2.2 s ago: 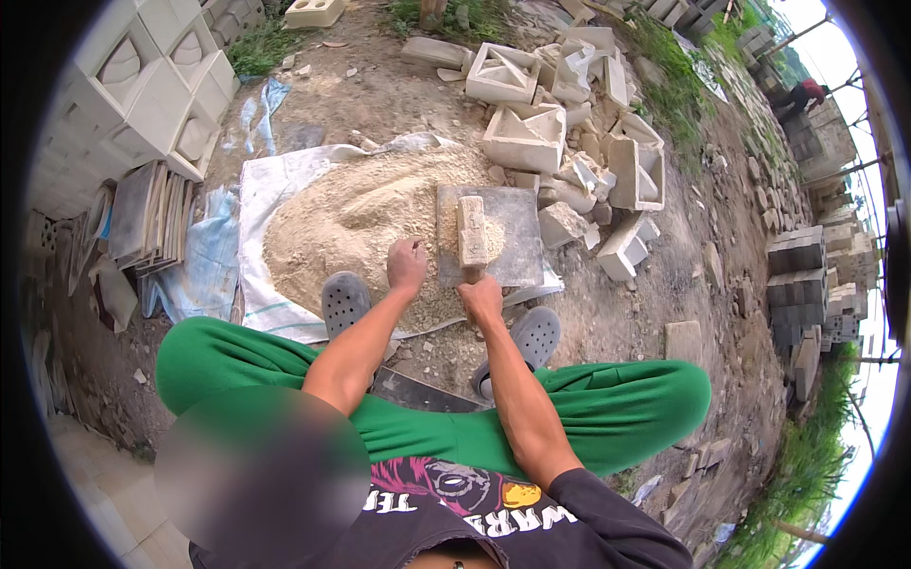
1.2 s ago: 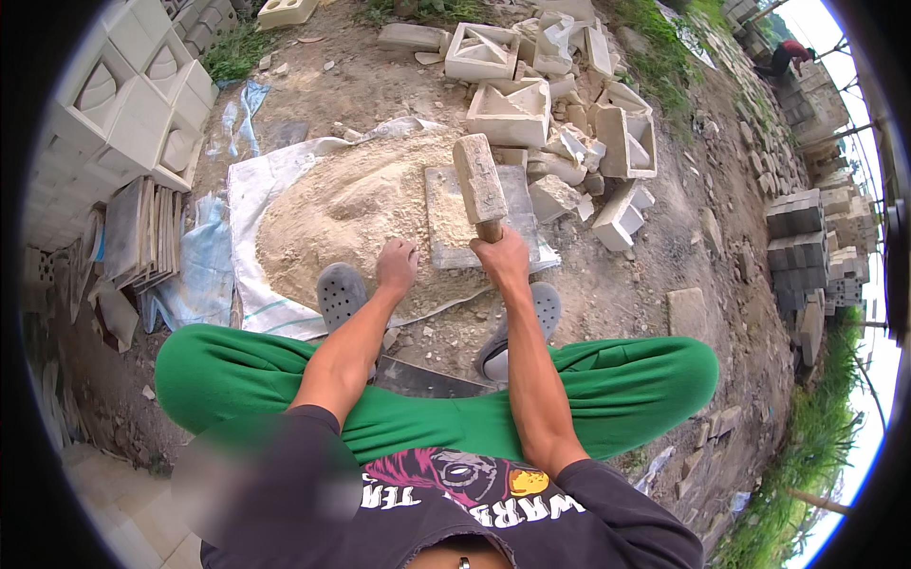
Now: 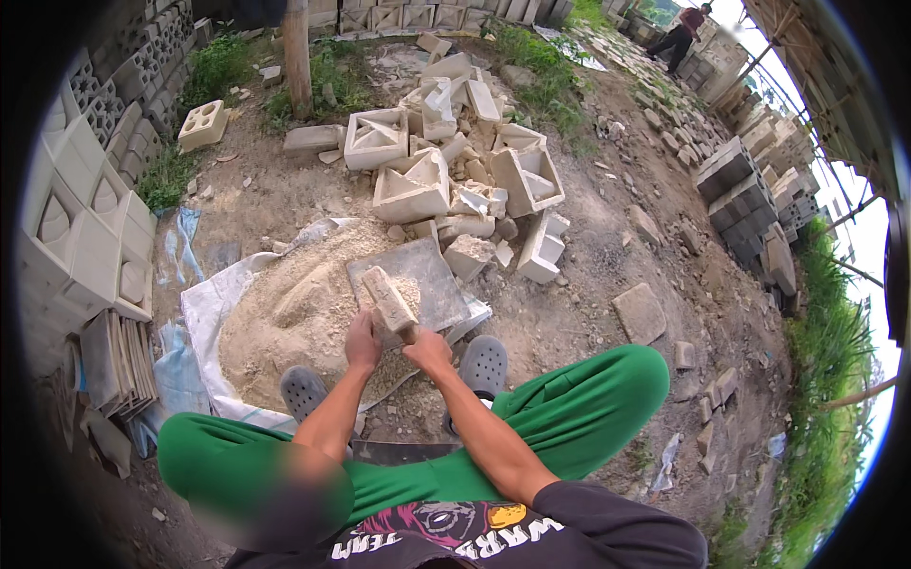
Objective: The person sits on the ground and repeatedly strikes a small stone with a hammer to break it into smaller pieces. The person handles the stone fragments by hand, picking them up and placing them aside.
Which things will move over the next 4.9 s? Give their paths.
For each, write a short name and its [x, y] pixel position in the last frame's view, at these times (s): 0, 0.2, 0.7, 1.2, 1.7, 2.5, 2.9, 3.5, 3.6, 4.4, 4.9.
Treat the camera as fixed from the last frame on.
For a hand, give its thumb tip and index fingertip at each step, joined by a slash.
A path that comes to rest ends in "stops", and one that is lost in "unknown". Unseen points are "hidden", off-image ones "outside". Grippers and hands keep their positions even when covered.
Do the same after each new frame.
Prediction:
wooden mallet: [390, 303] [387, 298] [393, 300] [402, 257] [389, 295] [407, 258] [403, 299] [458, 273] [462, 268] [447, 248] [380, 264]
gray square slab: [410, 287] [410, 287] [410, 287] [410, 287] [410, 287] [410, 287] [410, 287] [400, 292] [399, 294] [377, 274] [329, 271]
left hand: [375, 325]/[370, 314] [374, 328]/[368, 315] [379, 330]/[375, 315] [382, 321]/[375, 302] [364, 331]/[363, 333] [369, 335]/[369, 338] [374, 330]/[371, 327] [373, 322]/[368, 332] [373, 321]/[374, 337] [353, 286]/[359, 285] [289, 291]/[298, 290]
right hand: [404, 345]/[414, 335] [404, 347]/[416, 339] [401, 343]/[414, 334] [402, 314]/[415, 311] [407, 342]/[417, 337] [411, 314]/[421, 311] [408, 342]/[421, 337] [443, 315]/[449, 322] [448, 308]/[452, 315] [431, 298]/[437, 297] [382, 321]/[390, 321]

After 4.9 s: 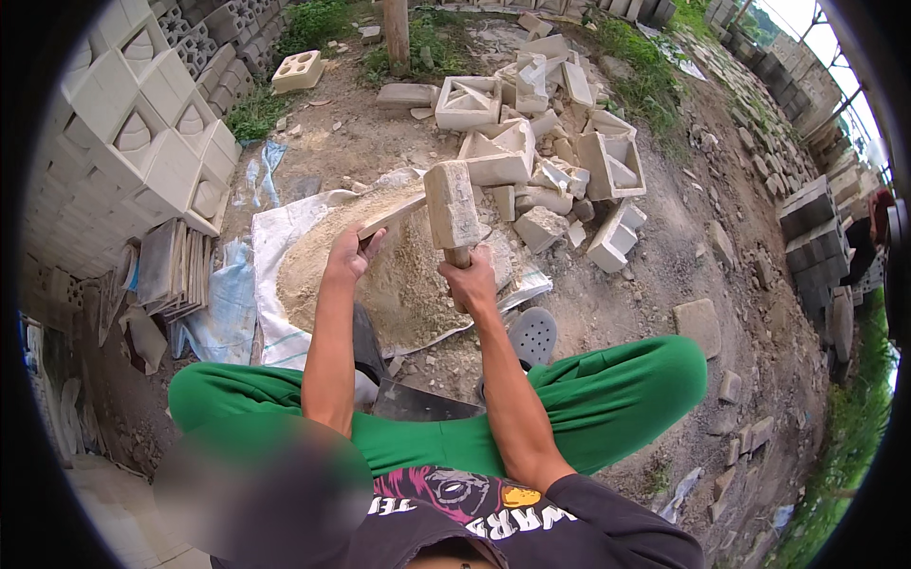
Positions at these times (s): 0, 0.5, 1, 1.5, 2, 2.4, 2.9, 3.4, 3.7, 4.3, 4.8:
wooden mallet: [453, 212] [474, 215] [498, 258] [495, 278] [490, 280] [500, 267] [498, 255] [457, 259] [467, 224] [468, 237] [475, 253]
gray square slab: [403, 211] [424, 219] [447, 248] [457, 248] stops
small stone fragments: hidden hidden hidden hidden [551, 185] [458, 234] [443, 248] stops
left hand: [360, 223]/[369, 224] [396, 234]/[400, 230] [425, 261]/[417, 258] [552, 206]/[553, 189] [545, 199]/[549, 196] [457, 244]/[464, 228] [441, 272]/[444, 261] [432, 263]/[430, 251] [433, 265]/[429, 252] [426, 265]/[427, 258] [431, 283]/[428, 278]
right hand: [443, 266]/[451, 268] [460, 264]/[469, 266] [484, 299]/[497, 308] [476, 307]/[486, 318] [468, 309]/[476, 321] [474, 304]/[487, 314] [478, 297]/[489, 306] [453, 300]/[465, 301] [456, 275]/[466, 278] [454, 284]/[465, 284] [465, 296]/[476, 305]

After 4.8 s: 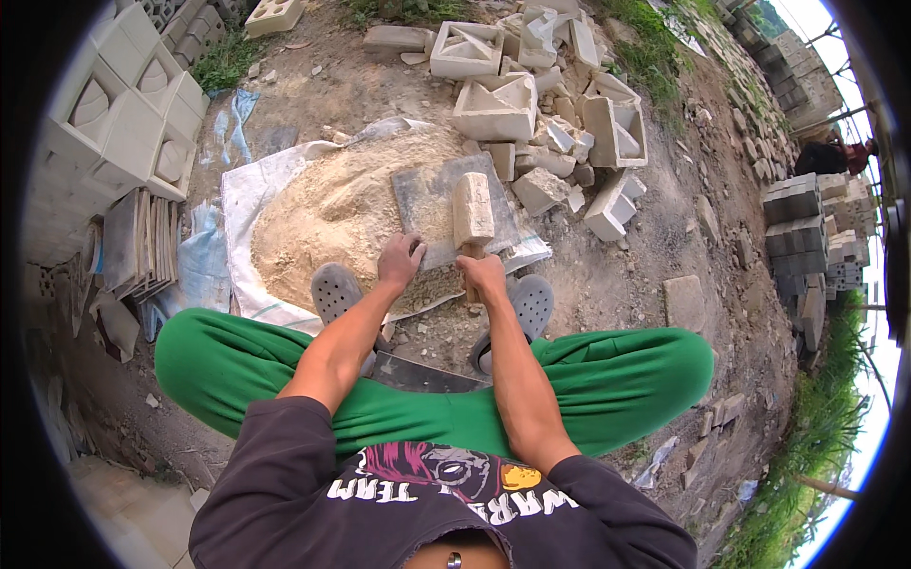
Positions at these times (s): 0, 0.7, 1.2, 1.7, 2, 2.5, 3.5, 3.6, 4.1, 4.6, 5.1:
wooden mallet: [473, 215] [464, 197] [455, 210] [530, 235] [516, 224] [481, 230] [484, 220] [492, 221] [494, 238] [465, 253] [464, 239]
gray square slab: [453, 209] [453, 209] [458, 208] [454, 211] [448, 194] [442, 185] [446, 176] [448, 186] [451, 201] [453, 217] [453, 217]
left hand: [423, 245]/[419, 240] [405, 216]/[403, 212] [416, 242]/[411, 254] [421, 222]/[424, 231] [412, 198]/[410, 200] [398, 194]/[403, 198] [404, 191]/[404, 190] [409, 200]/[406, 195] [430, 216]/[415, 200] [572, 151]/[569, 132] [585, 162]/[589, 139]
right hand: [461, 261]/[471, 271] [447, 252]/[457, 254] [452, 266]/[466, 269] [503, 288]/[509, 289] [489, 275]/[497, 275] [457, 275]/[469, 267] [462, 266]/[471, 267] [468, 266]/[475, 269] [464, 274]/[465, 287] [437, 282]/[440, 293] [433, 261]/[438, 275]

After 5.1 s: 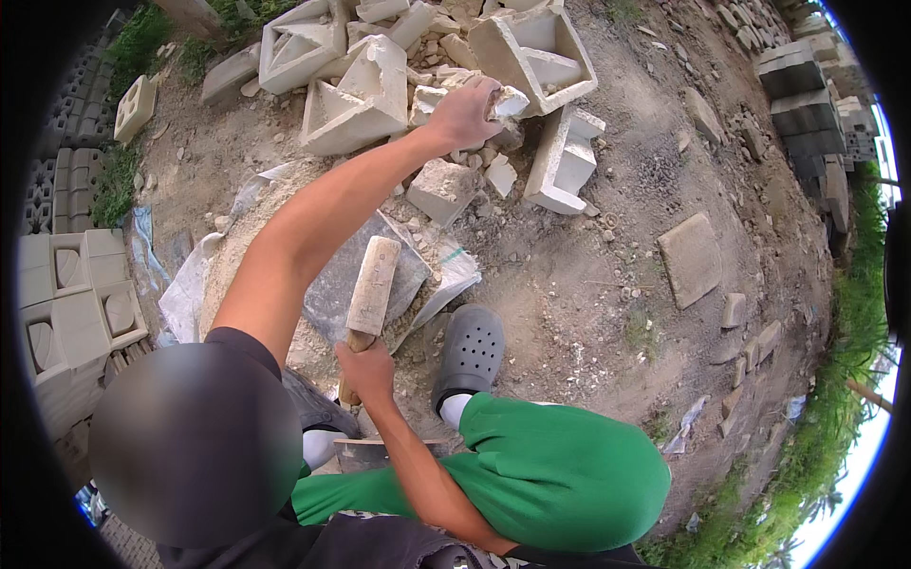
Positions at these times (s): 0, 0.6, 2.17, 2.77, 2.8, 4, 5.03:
wooden mallet: [370, 293] [392, 273] [355, 238] [372, 264] [369, 268] [350, 261] [338, 254]
white stone chunk: [505, 102] [323, 292] stops
left hand: [495, 123]/[492, 87] [320, 295]/[319, 273] [336, 294]/[321, 287] [337, 298]/[322, 289] [338, 296]/[323, 286] [324, 293]/[313, 271] [324, 294]/[313, 273]
right hand: [338, 343]/[358, 343] [362, 323]/[376, 326] [355, 305]/[372, 298] [374, 318]/[387, 310] [379, 320]/[393, 313] [363, 314]/[376, 306] [336, 313]/[349, 294]

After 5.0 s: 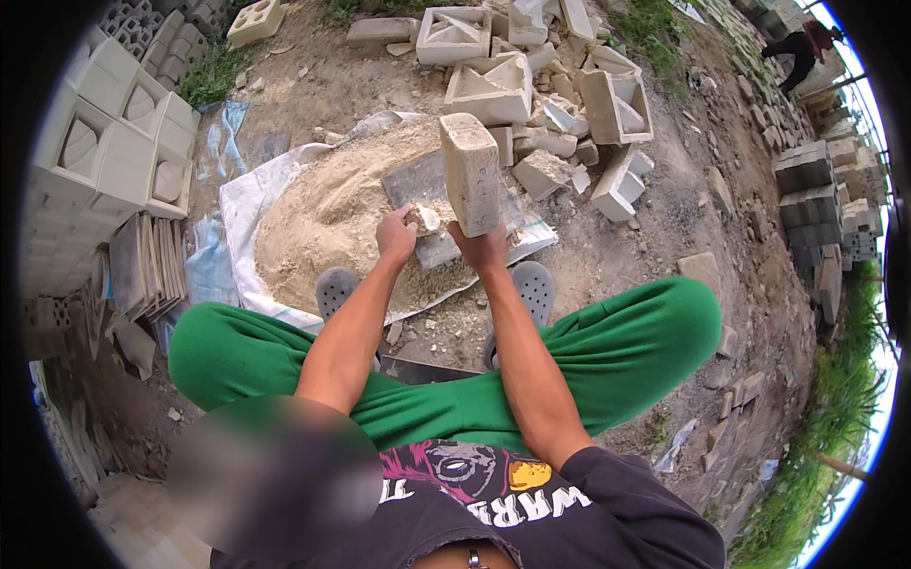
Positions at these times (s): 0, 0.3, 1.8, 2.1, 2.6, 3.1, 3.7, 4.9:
wooden mallet: [471, 178] [447, 203] [448, 211] [461, 180] [457, 189] [463, 191] [463, 185] [481, 159]
right hand: [450, 223]/[463, 215] [455, 248]/[466, 248] [455, 252]/[466, 247] [451, 231]/[462, 228] [453, 239]/[463, 240] [456, 241]/[465, 236] [455, 234]/[465, 230] [458, 215]/[470, 214]

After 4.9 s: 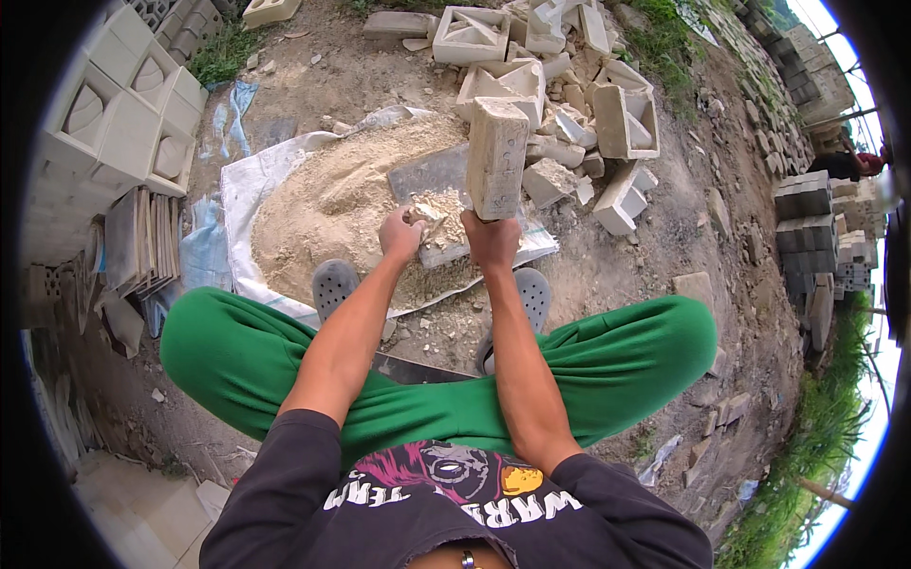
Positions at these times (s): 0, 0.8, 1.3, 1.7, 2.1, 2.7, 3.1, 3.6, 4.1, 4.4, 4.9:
wooden mallet: [495, 162] [457, 209] [465, 195] [479, 164] [473, 187] [471, 176] [462, 203] [458, 205] [462, 203] [473, 162] [461, 178]
right hand: [467, 216]/[479, 215] [451, 248]/[466, 243] [451, 241]/[461, 238] [457, 219]/[469, 215] [455, 236]/[469, 236] [451, 230]/[461, 232] [448, 247]/[459, 248] [450, 250]/[459, 247] [446, 244]/[457, 243] [451, 217]/[463, 217] [447, 233]/[458, 234]

